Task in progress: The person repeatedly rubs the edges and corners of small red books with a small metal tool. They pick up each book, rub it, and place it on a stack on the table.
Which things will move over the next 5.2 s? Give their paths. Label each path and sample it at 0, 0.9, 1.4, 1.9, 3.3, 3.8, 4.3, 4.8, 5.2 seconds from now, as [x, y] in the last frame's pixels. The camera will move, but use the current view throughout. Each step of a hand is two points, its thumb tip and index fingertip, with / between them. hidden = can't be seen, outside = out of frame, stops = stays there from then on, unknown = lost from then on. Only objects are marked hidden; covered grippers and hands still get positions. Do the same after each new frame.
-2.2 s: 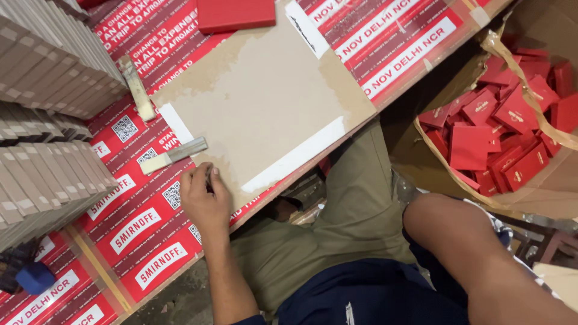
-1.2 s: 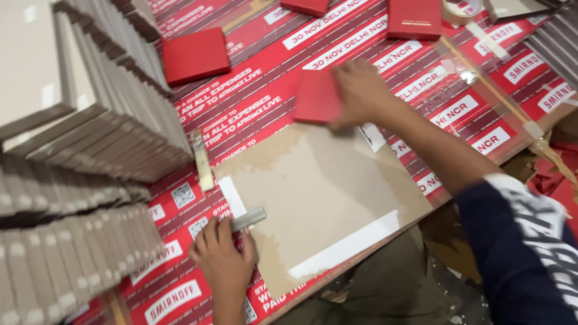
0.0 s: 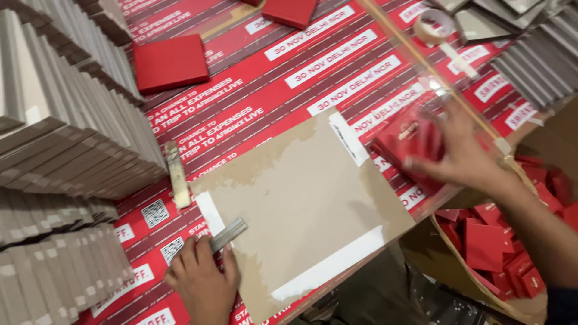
small flat metal tool: [221, 239] [175, 262] [193, 259] [194, 225] [191, 241] [184, 251] [201, 262] [222, 269] [240, 292]
small red book with gold lettering: [171, 63] [171, 63] [171, 63] [171, 63] [171, 63] [201, 67] [407, 131] [303, 201] [298, 184]
small red book with gold lettering: [251, 2] hidden hidden outside hidden hidden hidden [458, 139] [458, 139]
small red book with gold lettering: [411, 138] [379, 175] hidden hidden hidden hidden hidden hidden hidden
small red book: [290, 10] [377, 120] [416, 155] hidden hidden hidden hidden hidden hidden
left hand: [226, 249]/[205, 238] [181, 272]/[159, 267] [199, 271]/[176, 265] [205, 228]/[176, 228] [203, 247]/[179, 248] [194, 258]/[172, 257] [209, 268]/[191, 270] [224, 275]/[208, 278] [239, 298]/[231, 286]
right hand: [409, 163]/[424, 110] [386, 166]/[400, 106] [375, 136]/[403, 75] outside [201, 90]/[170, 18] [169, 96]/[153, 34] [419, 200]/[426, 126] [386, 257]/[315, 253] [338, 288]/[291, 213]

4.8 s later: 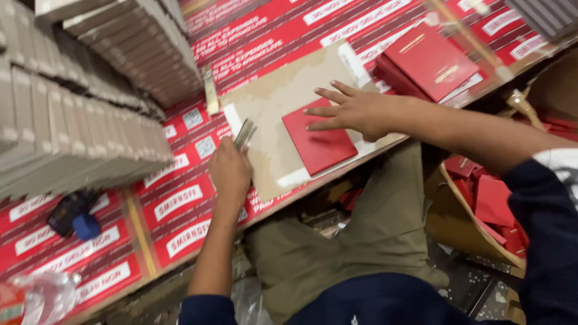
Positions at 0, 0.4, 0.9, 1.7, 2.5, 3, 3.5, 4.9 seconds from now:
small flat metal tool: [242, 137] [252, 144] [289, 123] [275, 122] [320, 130] [304, 128] [290, 106] [348, 71]
small red book with gold lettering: [319, 137] [314, 126] [315, 111] [307, 111] [307, 97] [309, 105] [309, 110] [307, 101]
left hand: [244, 147]/[233, 146] [252, 153]/[247, 145] [289, 134]/[295, 116] [278, 131]/[272, 118] [309, 141]/[311, 127] [294, 139]/[305, 121] [284, 111]/[288, 101] [346, 87]/[345, 78]
right hand: [365, 139]/[306, 125] [325, 161]/[294, 102] [312, 123]/[305, 69] [321, 122]/[337, 97] [321, 96]/[307, 96] [323, 95]/[314, 101] [321, 100]/[317, 108] [330, 107]/[322, 98]

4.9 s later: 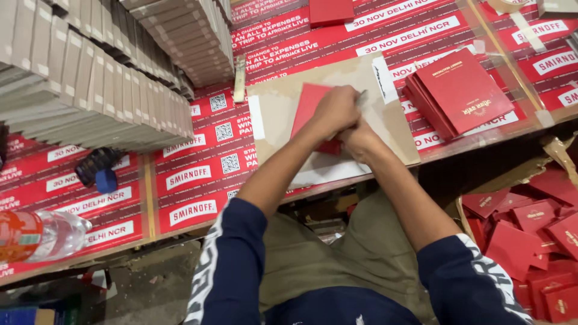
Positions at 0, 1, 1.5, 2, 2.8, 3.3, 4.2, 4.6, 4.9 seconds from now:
small flat metal tool: [358, 99] [293, 107] [292, 104] [312, 99] [342, 92] [363, 118] [315, 129] [363, 138] [354, 85]
small red book with gold lettering: [318, 117] [319, 106] [320, 115] [319, 113] [318, 120] [321, 115] [334, 116] [341, 116] [345, 125]
left hand: [353, 114]/[354, 104] [284, 119]/[290, 106] [284, 113]/[289, 101] [296, 100]/[311, 92] [335, 107]/[335, 100] [346, 123]/[352, 118] [311, 140]/[309, 136] [352, 143]/[358, 134] [343, 95]/[355, 83]
right hand: [334, 129]/[329, 119] [310, 159]/[321, 122] [320, 173]/[319, 129] [328, 171]/[325, 132] [325, 174]/[329, 136] [325, 174]/[324, 127] [361, 118]/[366, 108] [357, 152]/[383, 130] [359, 155]/[383, 139]

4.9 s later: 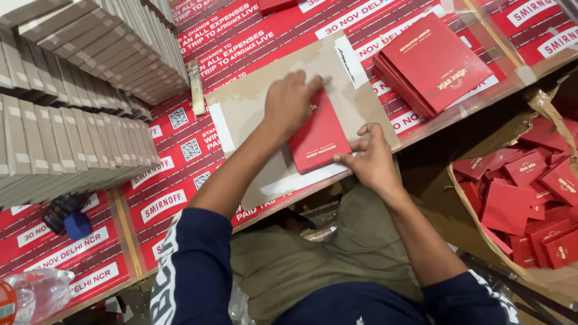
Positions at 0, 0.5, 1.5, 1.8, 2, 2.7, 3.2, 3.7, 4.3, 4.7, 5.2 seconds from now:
small flat metal tool: [318, 83] [311, 170] [215, 128] [299, 106] [308, 110] [286, 179] [288, 144] [224, 144] [309, 129] [290, 115] [270, 134]
small red book with gold lettering: [315, 131] [314, 129] [281, 121] [281, 141] [279, 142] [272, 140] [268, 144] [286, 122] [269, 121] [269, 119] [292, 112]
left hand: [308, 96]/[319, 81] [305, 178]/[317, 167] [212, 145]/[208, 128] [286, 111]/[297, 103] [296, 112]/[304, 104] [273, 186]/[280, 172] [287, 161]/[285, 144] [224, 155]/[215, 136] [314, 162]/[305, 114] [297, 157]/[287, 113] [262, 140]/[262, 110]
right hand: [337, 155]/[360, 135] [358, 161]/[353, 139] [308, 135]/[306, 129] [316, 186]/[294, 156] [318, 186]/[295, 155] [315, 184]/[292, 150] [315, 186]/[299, 153] [300, 141]/[304, 133] [292, 147]/[303, 148] [292, 153]/[300, 150] [317, 126]/[307, 111]

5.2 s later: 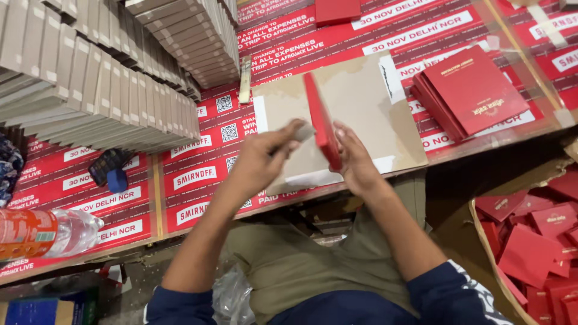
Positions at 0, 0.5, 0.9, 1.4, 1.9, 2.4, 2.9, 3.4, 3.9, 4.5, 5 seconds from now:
small flat metal tool: [300, 135] [326, 138] [303, 88] [260, 92] [286, 105] [277, 88] [273, 82] [274, 94] [274, 116] [277, 96] [284, 198]
small red book with gold lettering: [322, 122] [323, 127] [327, 124] [323, 124] [311, 132] [301, 128] [300, 128] [296, 124] [312, 132] [306, 133] [303, 134]
left hand: [292, 139]/[297, 113] [321, 144]/[330, 120] [294, 98]/[304, 73] [257, 99]/[262, 88] [277, 124]/[284, 89] [264, 123]/[275, 79] [269, 125]/[274, 78] [272, 125]/[275, 85] [266, 138]/[272, 122] [267, 103]/[278, 90] [267, 203]/[280, 192]
right hand: [341, 139]/[335, 124] [331, 153]/[342, 128] [329, 138]/[335, 127] [328, 144]/[343, 133] [311, 139]/[330, 114] [305, 139]/[315, 125] [303, 140]/[313, 122] [299, 142]/[312, 125] [318, 131]/[350, 89] [285, 180]/[310, 121] [302, 176]/[314, 127]

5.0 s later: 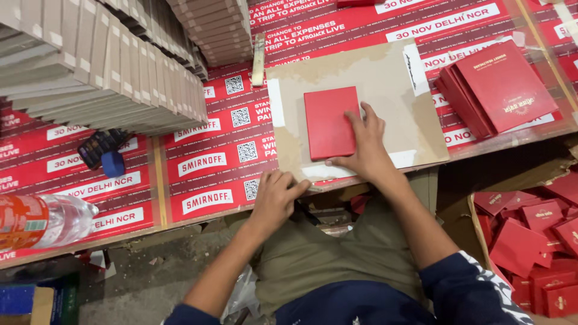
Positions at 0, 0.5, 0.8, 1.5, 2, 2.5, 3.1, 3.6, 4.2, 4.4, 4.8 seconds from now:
small flat metal tool: [310, 188] [297, 184] [297, 181] [296, 182] [324, 131] [335, 87] [339, 136] [321, 73] [380, 93] [336, 73] [325, 104]
small red book with gold lettering: [332, 122] [354, 134] outside hidden hidden hidden hidden hidden hidden hidden hidden
small red book with gold lettering: [506, 86] [506, 86] [506, 86] [475, 77] [349, 115] [354, 120] [353, 118] [344, 116] [339, 114] [373, 83] [377, 68]
left hand: [291, 192]/[307, 181] [281, 192]/[291, 178] [280, 190]/[290, 178] [278, 191]/[287, 176] [321, 134]/[320, 128] [324, 91]/[333, 83] [329, 138]/[334, 139] [324, 84]/[319, 84] [365, 108]/[364, 97] [327, 91]/[331, 82] [357, 94]/[363, 81]
right hand: [328, 165]/[344, 115] [349, 180]/[349, 172] [515, 255]/[529, 253] [470, 123]/[510, 48] [361, 124]/[385, 97] [364, 109]/[365, 106] [364, 108]/[364, 103] [359, 111]/[356, 106] [360, 112]/[358, 106] [386, 89]/[390, 82] [383, 76]/[390, 68]

